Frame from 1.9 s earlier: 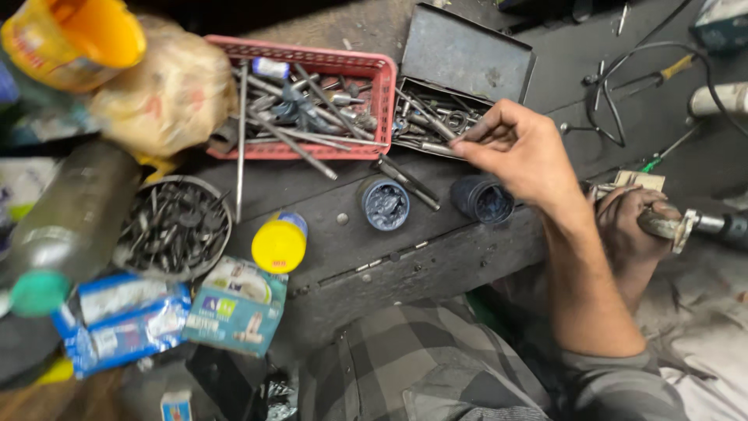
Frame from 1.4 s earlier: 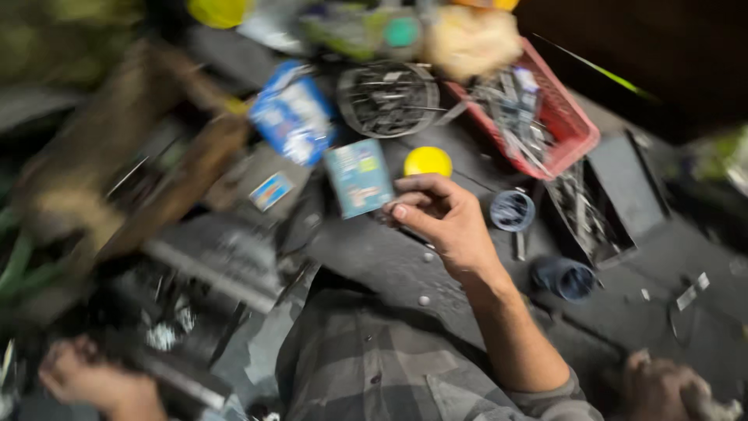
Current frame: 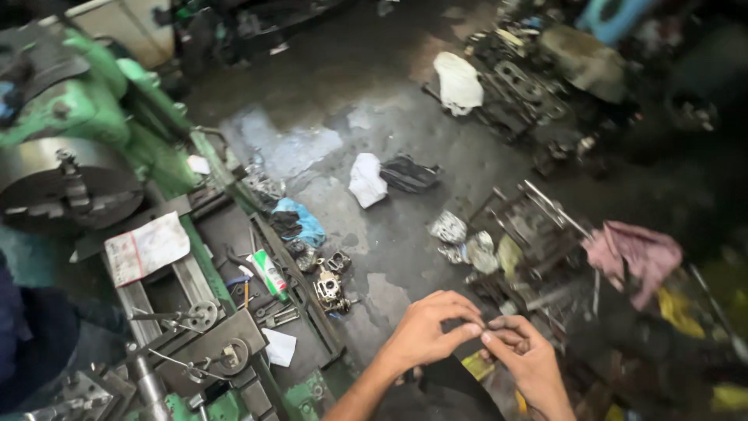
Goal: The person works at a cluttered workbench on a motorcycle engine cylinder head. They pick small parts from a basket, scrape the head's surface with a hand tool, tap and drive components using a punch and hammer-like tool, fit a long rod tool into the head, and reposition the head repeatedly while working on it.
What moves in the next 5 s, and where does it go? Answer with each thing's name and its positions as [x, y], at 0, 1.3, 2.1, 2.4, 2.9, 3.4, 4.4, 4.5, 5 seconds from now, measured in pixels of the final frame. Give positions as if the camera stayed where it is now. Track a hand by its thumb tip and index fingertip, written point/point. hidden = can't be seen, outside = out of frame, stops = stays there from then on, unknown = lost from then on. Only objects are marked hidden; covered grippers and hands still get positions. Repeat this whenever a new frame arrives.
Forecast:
small metal washer: [484, 330] [335, 16] outside outside outside outside outside stops
left hand: [469, 324]/[468, 316] [321, 8]/[321, 10] outside outside outside outside outside outside outside
right hand: [491, 337]/[492, 325] [342, 15]/[338, 21] outside outside outside outside outside stops

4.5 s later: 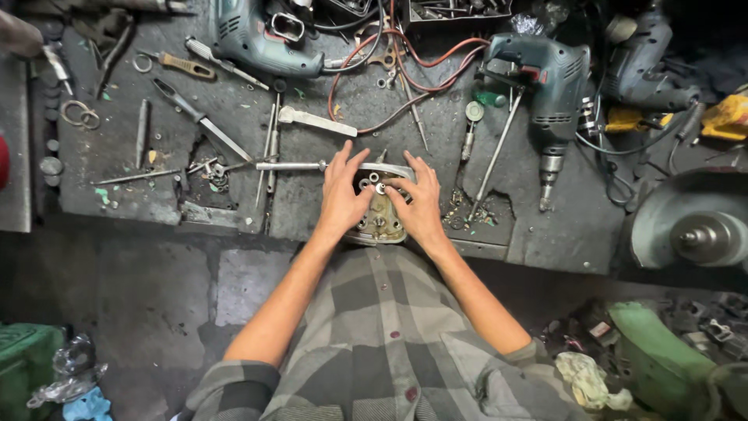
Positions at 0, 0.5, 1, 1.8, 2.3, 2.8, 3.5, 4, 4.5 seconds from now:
left hand: [375, 189]/[366, 150] [377, 190]/[362, 149] [378, 191]/[364, 150] [380, 193]/[367, 157] [376, 197]/[361, 160] [377, 197]/[362, 162] [379, 198]/[363, 162] [379, 198]/[365, 164] [379, 201]/[369, 170]
right hand: [387, 191]/[388, 180] [387, 194]/[388, 184] [387, 196]/[390, 187] [387, 194]/[389, 183] [387, 199]/[389, 186] [396, 189]/[409, 166] [388, 195]/[398, 169] [388, 198]/[398, 177] [386, 200]/[401, 176]

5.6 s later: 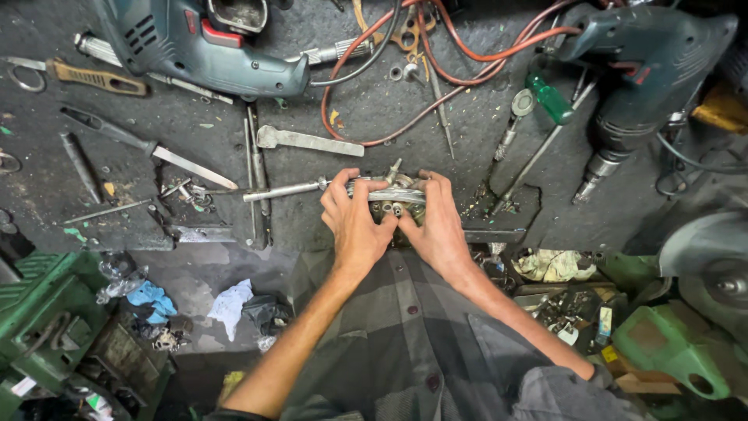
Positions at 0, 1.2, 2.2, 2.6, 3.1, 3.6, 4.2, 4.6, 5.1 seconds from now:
aluminium cylinder head: [393, 208] [392, 207] [390, 217] [387, 219] [388, 219] [383, 214] [388, 226] stops
small metal washer: [397, 208] [396, 208] [394, 197] [393, 197] [394, 198] [387, 193] [395, 205] stops
left hand: [393, 216]/[380, 183] [389, 215]/[380, 183] [391, 191]/[374, 158] [393, 192]/[368, 157] [395, 194]/[374, 154] [382, 186]/[356, 145] [355, 209]/[349, 175] [307, 228]/[312, 211] [272, 202]/[268, 191]
right hand: [404, 213]/[420, 184] [404, 210]/[411, 179] [388, 196]/[404, 157] [384, 203]/[407, 155] [382, 200]/[404, 147] [382, 201]/[406, 156] [446, 202]/[461, 171] [467, 204]/[465, 191] [463, 180]/[469, 159]

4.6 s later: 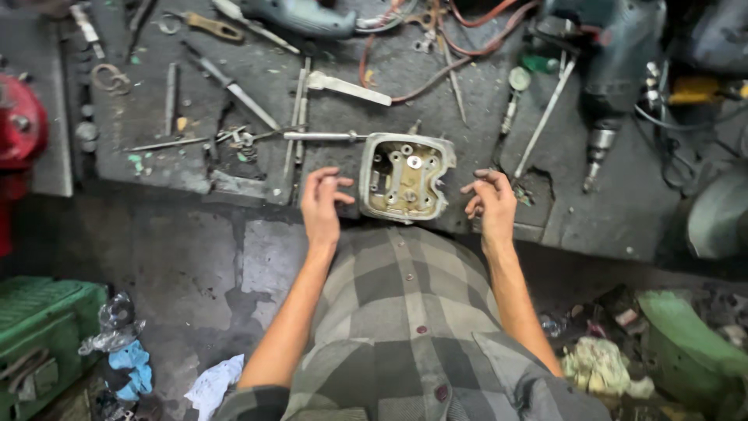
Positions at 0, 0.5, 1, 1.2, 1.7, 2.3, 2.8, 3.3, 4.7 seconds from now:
black-handled flat file: [229, 84] [229, 84] [230, 85] [223, 76] [485, 164] [479, 160] [472, 160] [467, 159] [511, 126]
left hand: [332, 175]/[339, 166] [307, 146]/[306, 137] [257, 98]/[241, 112] [259, 90]/[240, 98] [414, 160]/[419, 136] [381, 160]/[382, 126] stops
right hand: [480, 182]/[477, 172] [475, 153]/[479, 134] [473, 155]/[474, 139] [469, 158]/[470, 144] [452, 153]/[460, 128] [455, 153]/[466, 147] [455, 155]/[464, 149] [458, 153]/[464, 146] [487, 126]/[500, 114]

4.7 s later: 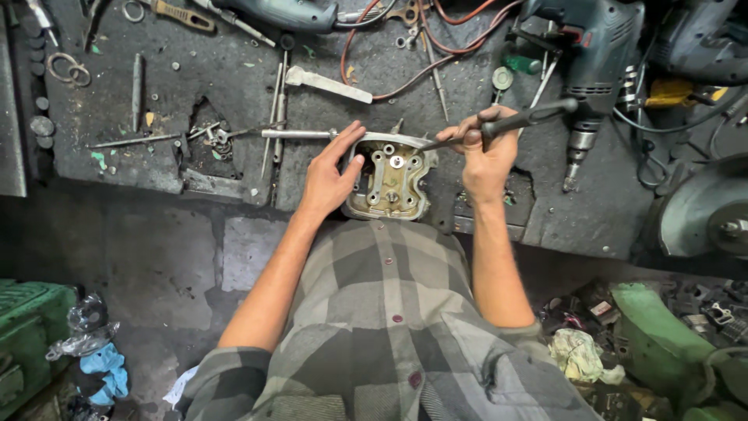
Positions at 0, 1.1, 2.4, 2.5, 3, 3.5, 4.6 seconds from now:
black-handled flat file: [493, 127] [329, 139] [331, 164] [345, 171] [336, 174] [336, 176] [441, 222]
left hand: [359, 158]/[361, 126] [336, 137]/[329, 125] [345, 167]/[341, 158] [346, 171]/[344, 160] [345, 176]/[343, 166] [348, 180]/[345, 173] [403, 220]/[409, 189]
right hand: [470, 127]/[483, 114] [479, 128]/[489, 119] [458, 153]/[459, 145] [457, 154]/[457, 146] [457, 161]/[457, 152] [457, 166]/[455, 158] [414, 201]/[424, 170]

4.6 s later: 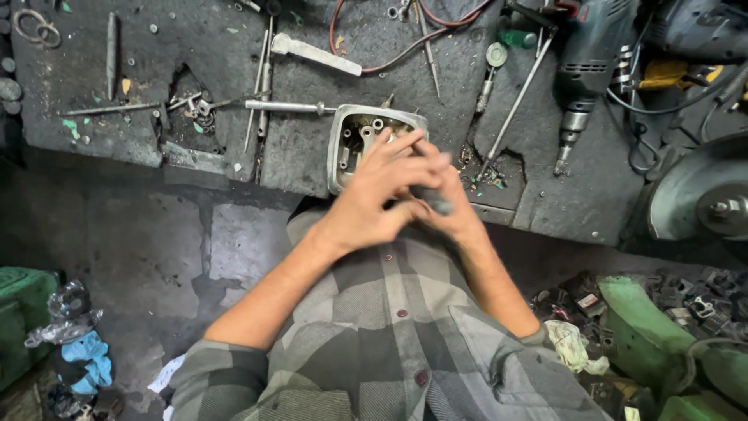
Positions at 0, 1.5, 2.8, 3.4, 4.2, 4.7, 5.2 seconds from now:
aluminium cylinder head: [372, 150] [401, 236] [393, 234] [392, 245] [395, 249] [403, 243] [412, 234]
black-handled flat file: [430, 199] [525, 284] [515, 272] [518, 330] [510, 345] [512, 341] [509, 298]
small metal washer: hidden [417, 205] [410, 203] [403, 232] hidden hidden hidden
left hand: [391, 195]/[397, 160] [343, 233]/[319, 176] [339, 235]/[310, 192] [334, 240]/[290, 208] [326, 254]/[280, 246] [332, 253]/[288, 257] [347, 248]/[331, 251]
right hand: [403, 177]/[414, 145] [492, 306]/[464, 265] [477, 295]/[458, 258] [459, 324]/[449, 297] [478, 335]/[459, 326] [479, 321]/[459, 307] [454, 282]/[463, 236]

